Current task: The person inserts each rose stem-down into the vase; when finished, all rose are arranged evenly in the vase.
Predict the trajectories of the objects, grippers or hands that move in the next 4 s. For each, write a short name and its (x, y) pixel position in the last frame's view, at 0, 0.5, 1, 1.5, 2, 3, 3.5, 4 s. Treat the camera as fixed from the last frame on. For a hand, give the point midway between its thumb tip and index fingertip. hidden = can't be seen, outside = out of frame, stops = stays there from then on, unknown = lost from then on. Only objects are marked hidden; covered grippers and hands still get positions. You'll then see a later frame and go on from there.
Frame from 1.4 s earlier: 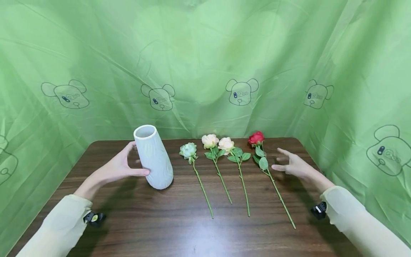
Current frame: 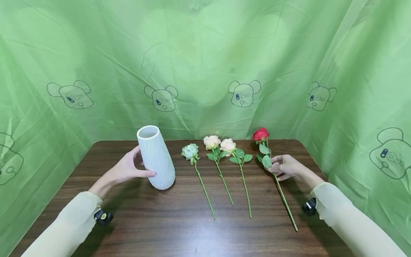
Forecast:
red rose: (270, 167) (271, 166) (269, 158) (267, 154) (265, 147) (264, 133) (254, 126) (245, 116)
right hand: (270, 167) (270, 165) (271, 161) (268, 156) (267, 144) (258, 137) (246, 129) (237, 116)

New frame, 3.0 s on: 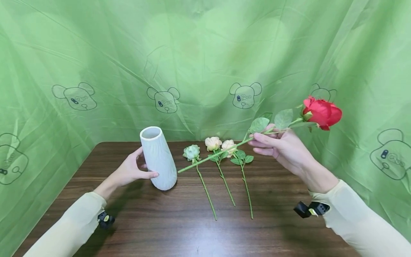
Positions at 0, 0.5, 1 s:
red rose: (265, 133) (255, 127) (246, 117)
right hand: (259, 137) (247, 129) (239, 117)

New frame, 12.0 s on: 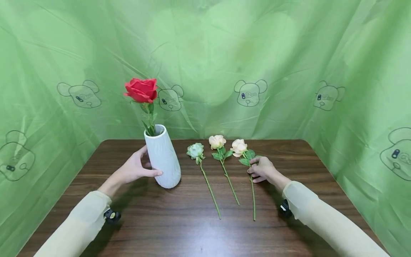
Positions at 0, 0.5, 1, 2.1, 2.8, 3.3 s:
peach rose: (250, 169) (251, 171) (252, 167) (242, 141) (236, 138) (230, 125)
right hand: (248, 169) (249, 166) (250, 160) (244, 134) (242, 135) (238, 122)

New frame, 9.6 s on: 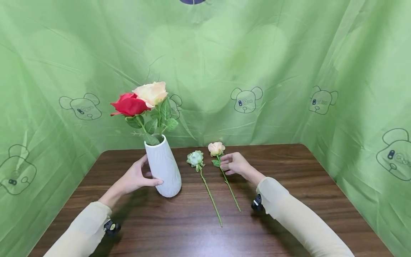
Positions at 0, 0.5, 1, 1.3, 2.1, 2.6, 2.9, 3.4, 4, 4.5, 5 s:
peach rose: (224, 174) (224, 174) (223, 173) (222, 174) (223, 175) (225, 174) (225, 172) (225, 164) (225, 157) (232, 147) (234, 133)
right hand: (220, 164) (219, 169) (219, 171) (218, 173) (219, 173) (221, 169) (221, 166) (220, 158) (225, 155) (234, 146) (238, 134)

